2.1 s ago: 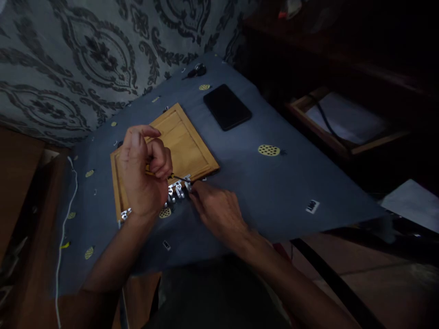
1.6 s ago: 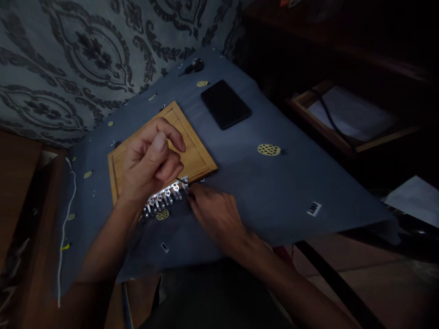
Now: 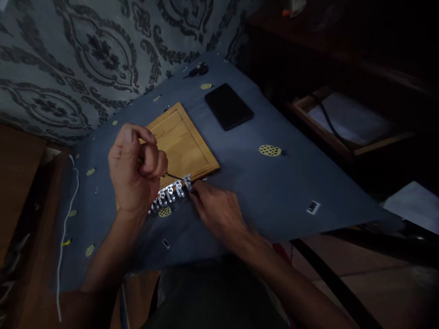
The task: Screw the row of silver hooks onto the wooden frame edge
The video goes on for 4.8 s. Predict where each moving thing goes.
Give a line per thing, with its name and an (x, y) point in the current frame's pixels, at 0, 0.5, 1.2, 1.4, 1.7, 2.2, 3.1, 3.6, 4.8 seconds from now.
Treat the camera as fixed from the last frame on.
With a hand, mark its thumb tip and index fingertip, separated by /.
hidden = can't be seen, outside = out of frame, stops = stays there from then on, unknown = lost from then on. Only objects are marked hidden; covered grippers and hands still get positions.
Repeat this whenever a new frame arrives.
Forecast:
yellow and black screwdriver: (169, 175) (171, 174) (175, 177) (178, 178) (182, 180) (180, 178) (178, 173) (171, 171) (163, 173)
left hand: (133, 119)/(147, 145) (140, 123)/(152, 145) (145, 128)/(161, 153) (150, 131)/(165, 152) (167, 136)/(172, 147) (167, 132)/(168, 139) (171, 125)/(166, 138) (164, 117)/(161, 132) (150, 128)/(160, 142)

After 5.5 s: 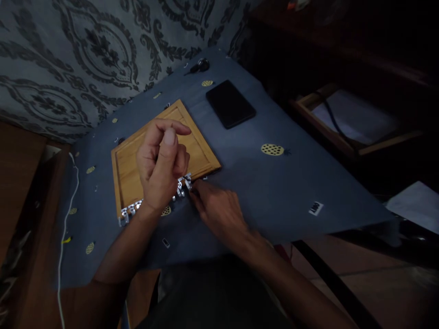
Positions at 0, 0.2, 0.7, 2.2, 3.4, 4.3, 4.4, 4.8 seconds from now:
yellow and black screwdriver: (160, 170) (160, 169) (158, 167) (163, 177) (169, 179) (174, 179) stops
left hand: (180, 121)/(185, 137) (186, 127)/(187, 141) (122, 103)/(135, 125) (146, 134)/(160, 150) (152, 142)/(160, 152) (186, 136)/(184, 136) (178, 133)/(180, 135) (159, 129)/(168, 141)

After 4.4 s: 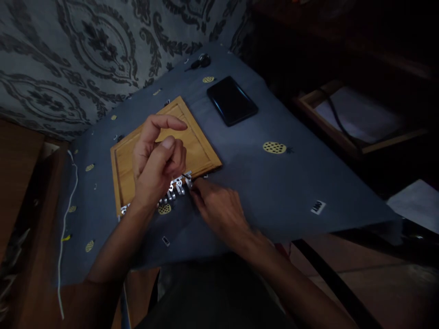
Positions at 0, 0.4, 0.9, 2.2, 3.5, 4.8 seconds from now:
yellow and black screwdriver: (176, 177) (178, 178) (180, 176) (164, 171) hidden hidden
left hand: (180, 129)/(181, 131) (160, 124)/(169, 138) (168, 119)/(172, 133) (145, 121)/(156, 137) (170, 121)/(191, 136) (171, 129)/(189, 142)

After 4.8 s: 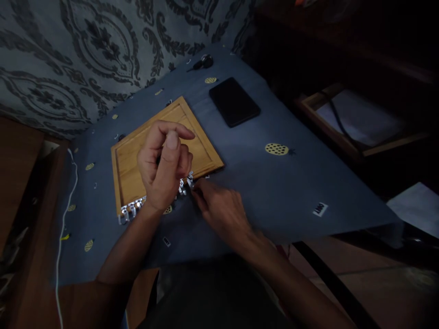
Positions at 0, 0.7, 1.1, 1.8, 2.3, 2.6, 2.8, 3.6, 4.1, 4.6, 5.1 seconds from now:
yellow and black screwdriver: hidden hidden (165, 177) (171, 175) (177, 175) (177, 176) (176, 176) (179, 176) (173, 173) (166, 169) (158, 164)
left hand: (177, 129)/(194, 142) (185, 135)/(191, 146) (128, 119)/(152, 138) (132, 123)/(153, 142) (145, 124)/(163, 142) (145, 125)/(165, 142) (139, 127)/(163, 143) (153, 128)/(167, 145) (185, 122)/(185, 136) (197, 124)/(196, 141) (136, 112)/(142, 122)

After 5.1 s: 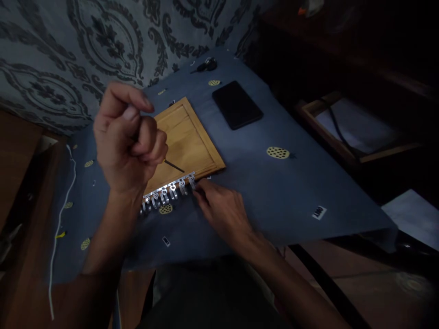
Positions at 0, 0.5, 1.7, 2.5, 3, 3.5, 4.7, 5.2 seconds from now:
yellow and black screwdriver: (167, 163) hidden hidden hidden (68, 256) (61, 256) (79, 219) (128, 261)
left hand: (149, 110)/(155, 120) (146, 154)/(149, 164) (84, 221)/(94, 225) (82, 227)/(82, 233) (53, 238)/(56, 241) (41, 241)/(40, 244) (75, 221)/(82, 214) (101, 274)/(106, 259)
right hand: (199, 191)/(194, 189) (198, 192)/(195, 193) (181, 196)/(186, 191) (175, 200)/(179, 200) (171, 199)/(180, 198) (161, 206)/(172, 204) (148, 220)/(150, 219) (138, 249)/(138, 246)

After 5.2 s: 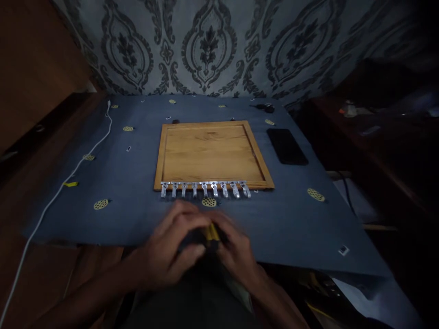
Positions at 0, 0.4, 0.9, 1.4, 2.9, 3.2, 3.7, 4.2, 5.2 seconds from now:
yellow and black screwdriver: (212, 235) (244, 204) (242, 206) (242, 206) (209, 185) (171, 214) (127, 176) (149, 163) (162, 163)
left hand: (199, 236)/(211, 223) (189, 208)/(191, 211) (176, 195)/(173, 196) (174, 195)/(173, 195) (171, 198)/(169, 195) (166, 216)/(172, 201) (129, 177)/(129, 166) (149, 161)/(152, 158) (168, 167)/(171, 160)
right hand: (206, 228)/(199, 225) (226, 202)/(224, 198) (225, 204)/(224, 202) (225, 203)/(223, 202) (191, 186)/(188, 185) (164, 215)/(156, 212) (176, 206)/(174, 196) (174, 198)/(172, 199) (176, 199)/(173, 199)

